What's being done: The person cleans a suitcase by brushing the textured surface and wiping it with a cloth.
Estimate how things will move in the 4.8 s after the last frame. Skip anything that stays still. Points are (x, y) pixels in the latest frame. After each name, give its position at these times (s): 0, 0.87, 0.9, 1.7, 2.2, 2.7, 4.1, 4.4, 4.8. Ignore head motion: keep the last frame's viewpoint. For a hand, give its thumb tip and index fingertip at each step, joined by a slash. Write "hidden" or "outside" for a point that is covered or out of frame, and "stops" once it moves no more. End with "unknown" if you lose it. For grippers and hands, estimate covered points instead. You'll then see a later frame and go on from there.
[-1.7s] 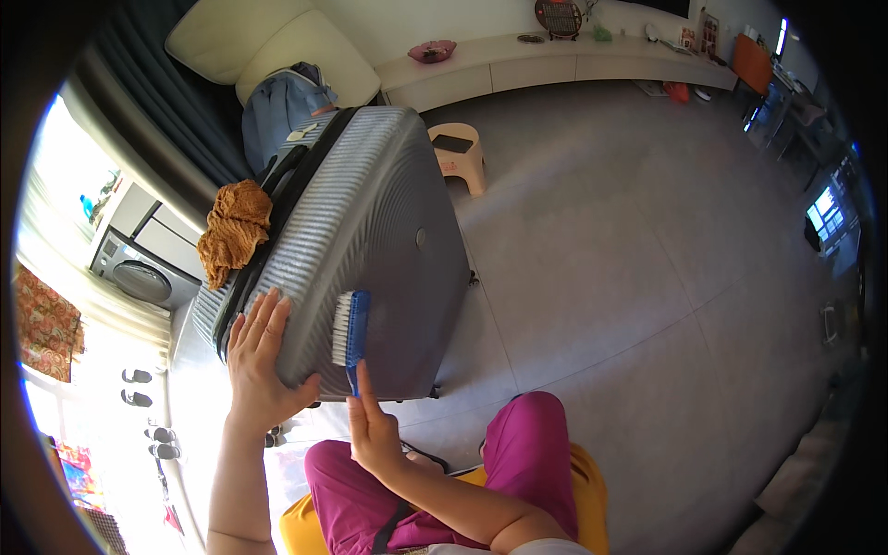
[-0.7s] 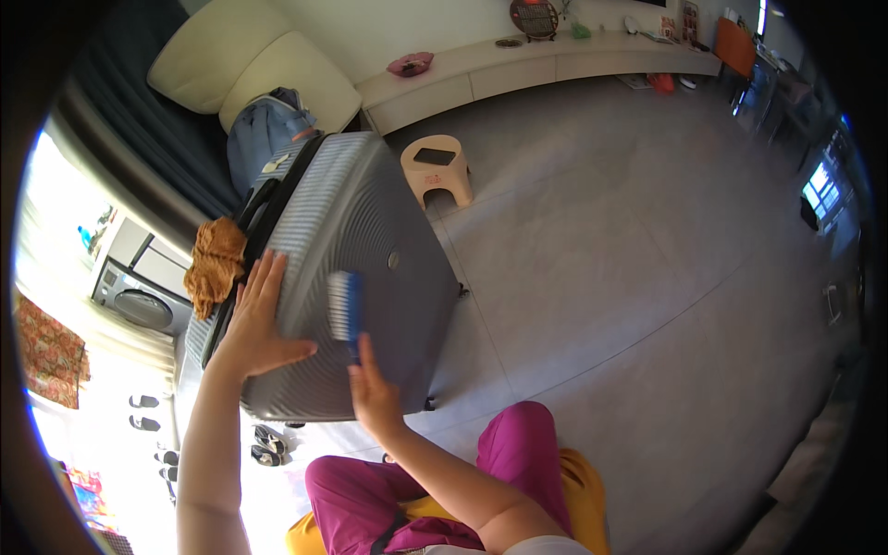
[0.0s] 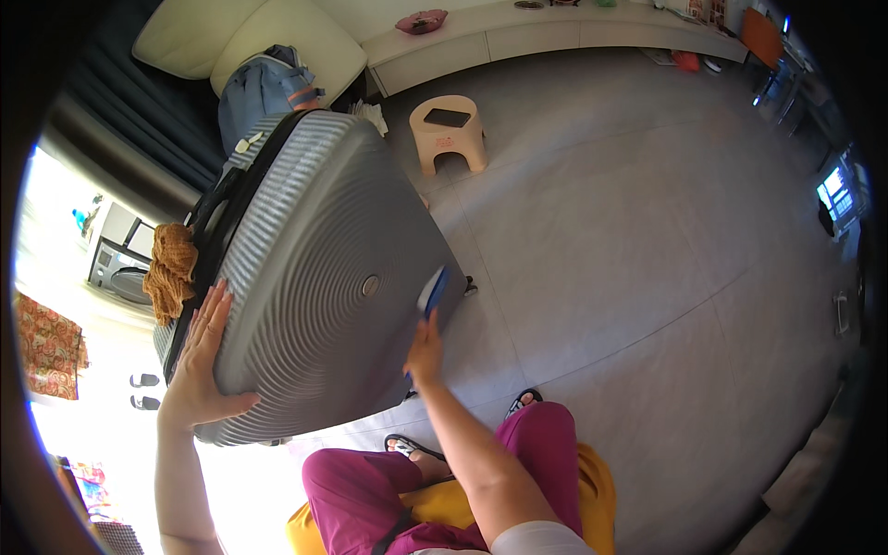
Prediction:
gray ribbed suitcase: (312, 284) (311, 279) (311, 280) (331, 281) (338, 275) (314, 279) (282, 269) stops
blue scrub brush: (431, 298) (425, 306) (425, 296) (392, 266) (432, 291) (431, 301) (379, 252) (391, 252) (391, 247)
left hand: (251, 403)/(228, 294) (286, 366)/(247, 276) (297, 353)/(255, 270) (350, 286)/(348, 203) (350, 280)/(353, 194) (345, 282)/(345, 193) (326, 290)/(282, 199) (326, 297)/(282, 207) (322, 289)/(277, 202)
right hand: (420, 323)/(430, 309) (419, 332)/(426, 319) (420, 324)/(427, 309) (383, 315)/(402, 287) (418, 307)/(430, 293) (419, 316)/(429, 301) (395, 298)/(408, 261) (391, 309)/(408, 270) (394, 301)/(408, 264)

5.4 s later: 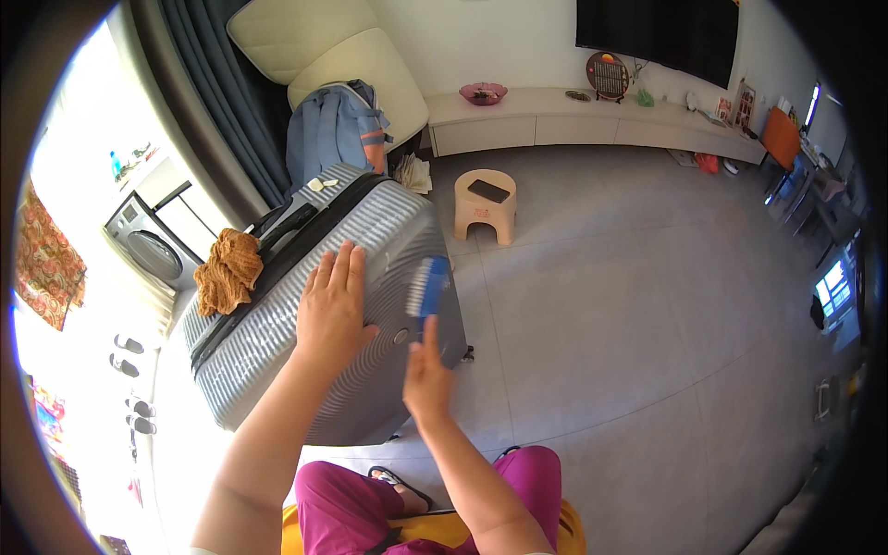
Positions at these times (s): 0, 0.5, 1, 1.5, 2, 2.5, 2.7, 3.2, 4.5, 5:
gray ribbed suitcase: (333, 302) (307, 312) (281, 322) (256, 332) (246, 339) (240, 343) (226, 347) (226, 355) (230, 349) (237, 346)
blue scrub brush: (429, 297) (427, 249) (329, 314) (316, 340) (284, 350) (245, 339) (261, 395) (280, 409) (249, 425) (291, 446)
left hand: (370, 331)/(356, 247) (365, 341)/(359, 263) (320, 397)/(274, 334) (300, 416)/(251, 340) (270, 386)/(221, 335) (283, 405)/(226, 339) (278, 418)/(219, 349) (262, 442)/(213, 357) (280, 452)/(222, 360) (282, 449)/(233, 364)
right hand: (415, 347)/(435, 318) (439, 303)/(446, 262) (371, 349)/(357, 308) (356, 380)/(344, 339) (310, 386)/(317, 347) (275, 377)/(277, 345) (296, 440)/(292, 404) (315, 453)/(310, 416) (301, 487)/(275, 455) (353, 498)/(312, 476)

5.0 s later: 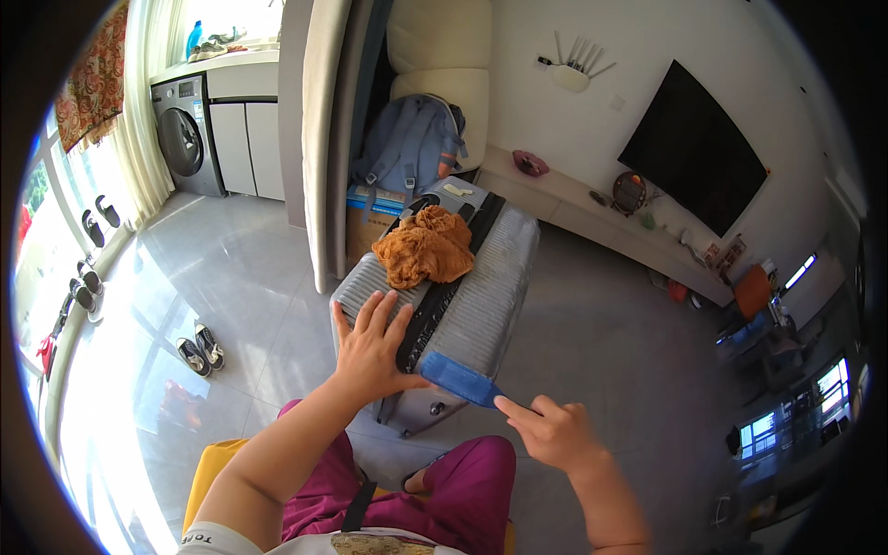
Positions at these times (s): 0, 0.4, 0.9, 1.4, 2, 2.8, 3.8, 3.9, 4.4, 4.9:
gray ribbed suitcase: (441, 298) (440, 295) (439, 298) (455, 298) (462, 293) (470, 292) (451, 302) (448, 304) (450, 295) (445, 297)
blue scrub brush: (468, 383) (464, 388) (516, 397) (546, 323) (557, 311) (528, 346) (556, 338) (538, 346) (538, 315) (539, 307)
orange-brown cloth: (425, 248) (425, 248) (425, 248) (425, 248) (425, 248) (487, 277) (484, 266) (484, 267) (497, 276) (487, 255)
left hand: (433, 388)/(406, 309) (424, 384)/(408, 311) (417, 382)/(419, 328) (425, 237)/(417, 230) (427, 277)/(424, 269) (457, 297)/(450, 278) (454, 262)/(437, 245) (455, 264)/(437, 248) (464, 304)/(486, 252) (464, 277)/(456, 243)
right hand: (513, 421)/(500, 402) (519, 416)/(497, 403) (553, 418)/(540, 406) (539, 365)/(547, 347) (552, 352)/(558, 337) (554, 391)/(555, 367) (576, 382)/(577, 354) (562, 395)/(558, 369) (553, 362)/(554, 335) (553, 365)/(553, 336)

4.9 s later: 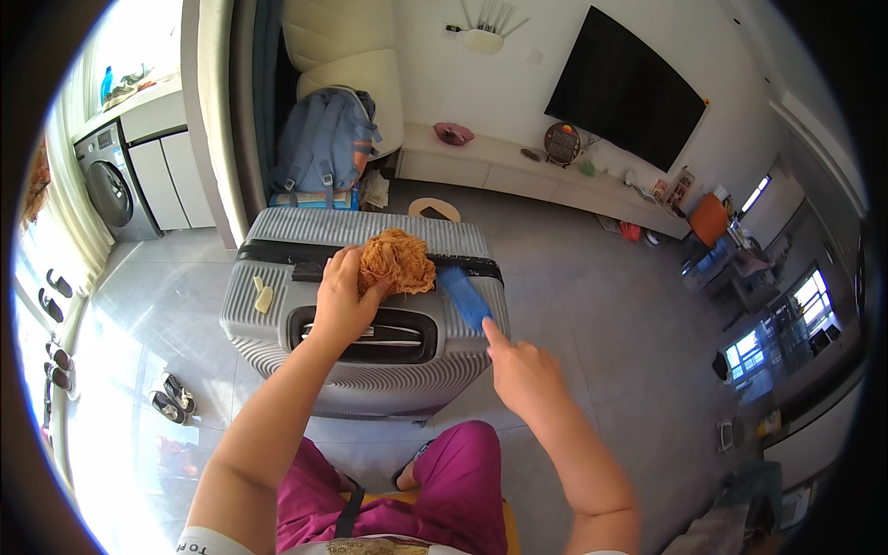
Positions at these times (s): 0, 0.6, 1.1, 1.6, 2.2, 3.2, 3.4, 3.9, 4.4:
blue scrub brush: (468, 302) (458, 324) (470, 283) (510, 279) (517, 311) (502, 280) (507, 313) (509, 300) (506, 278)
orange-brown cloth: (395, 264) (382, 263) (386, 266) (391, 270) (387, 271) (413, 271) (410, 274) (408, 271) (417, 272)
left hand: (382, 286)/(366, 252) (374, 273)/(353, 262) (374, 279)/(353, 262) (376, 283)/(356, 264) (374, 281)/(355, 263) (397, 291)/(376, 265) (397, 293)/(376, 267) (402, 295)/(379, 266) (410, 292)/(385, 262)
right hand: (494, 361)/(489, 329) (488, 371)/(482, 340) (490, 336)/(486, 306) (524, 322)/(522, 295) (533, 367)/(531, 328) (533, 339)/(523, 296) (548, 367)/(532, 327) (551, 354)/(536, 313) (543, 338)/(532, 298)

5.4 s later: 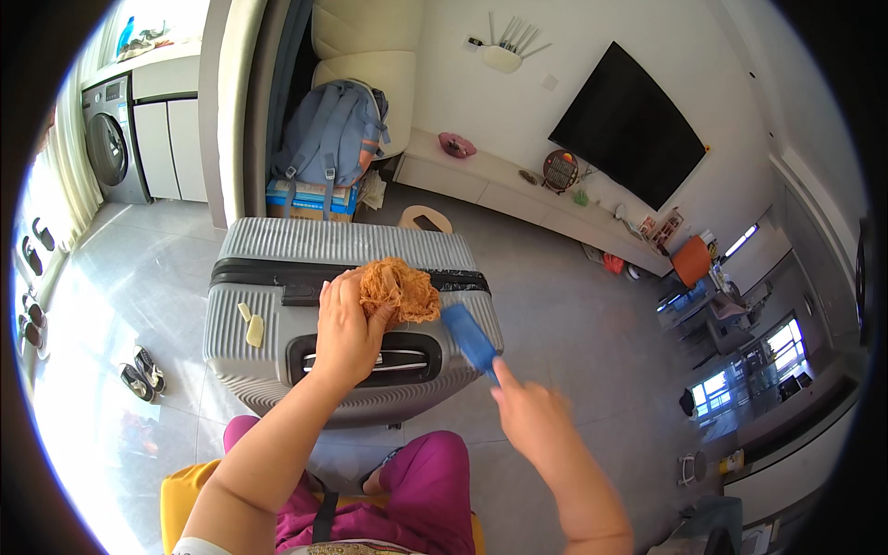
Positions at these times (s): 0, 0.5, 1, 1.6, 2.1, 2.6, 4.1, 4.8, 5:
gray ribbed suitcase: (351, 319) (350, 323) (343, 319) (342, 321) (342, 316) (347, 312) (339, 303) (354, 312) (354, 311)
blue scrub brush: (473, 343) (472, 357) (495, 350) (501, 324) (498, 338) (490, 322) (429, 342) (478, 316) (483, 306)
orange-brown cloth: (398, 291) (393, 291) (385, 290) (374, 285) (350, 283) (329, 269) (372, 262) (364, 235) (322, 234)
left hand: (386, 303)/(367, 275) (380, 305)/(360, 273) (371, 301)/(356, 273) (359, 298)/(345, 273) (338, 290)/(323, 261) (318, 280)/(308, 257) (369, 265)/(350, 254) (340, 207)/(345, 205) (296, 195)/(305, 193)
right hand: (497, 392)/(501, 365) (495, 409)/(500, 384) (515, 395)/(515, 372) (521, 367)/(522, 348) (515, 377)/(509, 360) (495, 370)/(492, 351) (434, 387)/(448, 361) (480, 363)/(484, 337) (481, 355)/(480, 329)

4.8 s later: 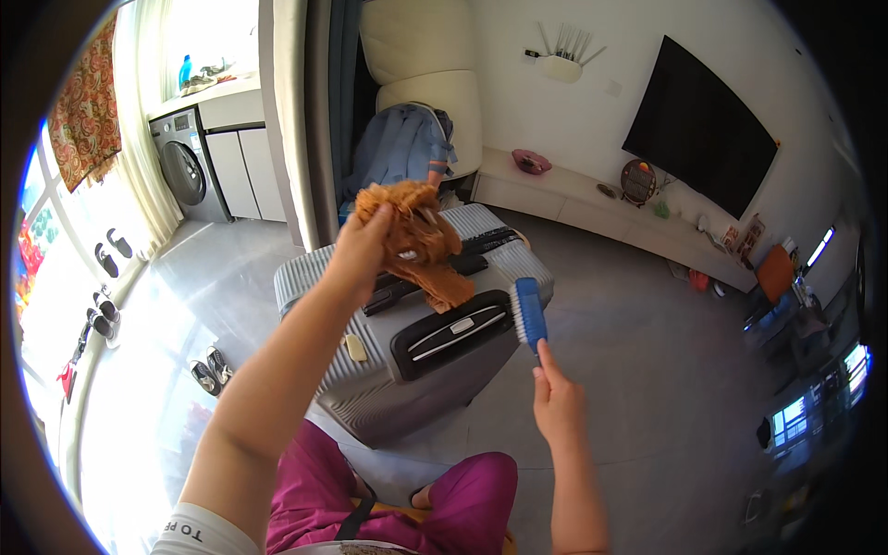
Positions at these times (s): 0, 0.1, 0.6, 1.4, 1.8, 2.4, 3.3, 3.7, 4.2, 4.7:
blue scrub brush: (531, 319) (536, 308) (466, 308) (471, 295) (443, 221) (464, 249) (467, 262) (463, 258) (369, 266) (374, 364)
orange-brown cloth: (411, 236) (368, 234) (386, 269) (326, 258) (422, 285) (443, 310) (446, 324) (442, 322) (348, 314) (275, 305)
oval pale yellow soap piece: (357, 348) (357, 348) (357, 348) (357, 348) (357, 348) (357, 348) (355, 363) (349, 275) (341, 273) (333, 271)
thin pale yellow soap sliver: (293, 297) (293, 297) (293, 297) (293, 297) (316, 312) (349, 332) hidden hidden hidden (332, 267)
left hand: (384, 208)/(392, 208) (340, 197)/(353, 198) (392, 295)/(369, 256) (317, 241)/(320, 236) (375, 336)/(391, 281) (342, 337)/(351, 331) (355, 372)/(366, 354) (335, 289)/(352, 269) (333, 280)/(337, 247) (239, 271)/(259, 252)
right hand: (532, 370)/(537, 342) (533, 361)/(533, 333) (506, 337)/(498, 313) (473, 357)/(499, 308) (431, 297)/(430, 293) (441, 319)/(448, 314) (445, 334)/(454, 329) (439, 334)/(450, 324) (378, 338)/(401, 293) (415, 422)/(407, 385)

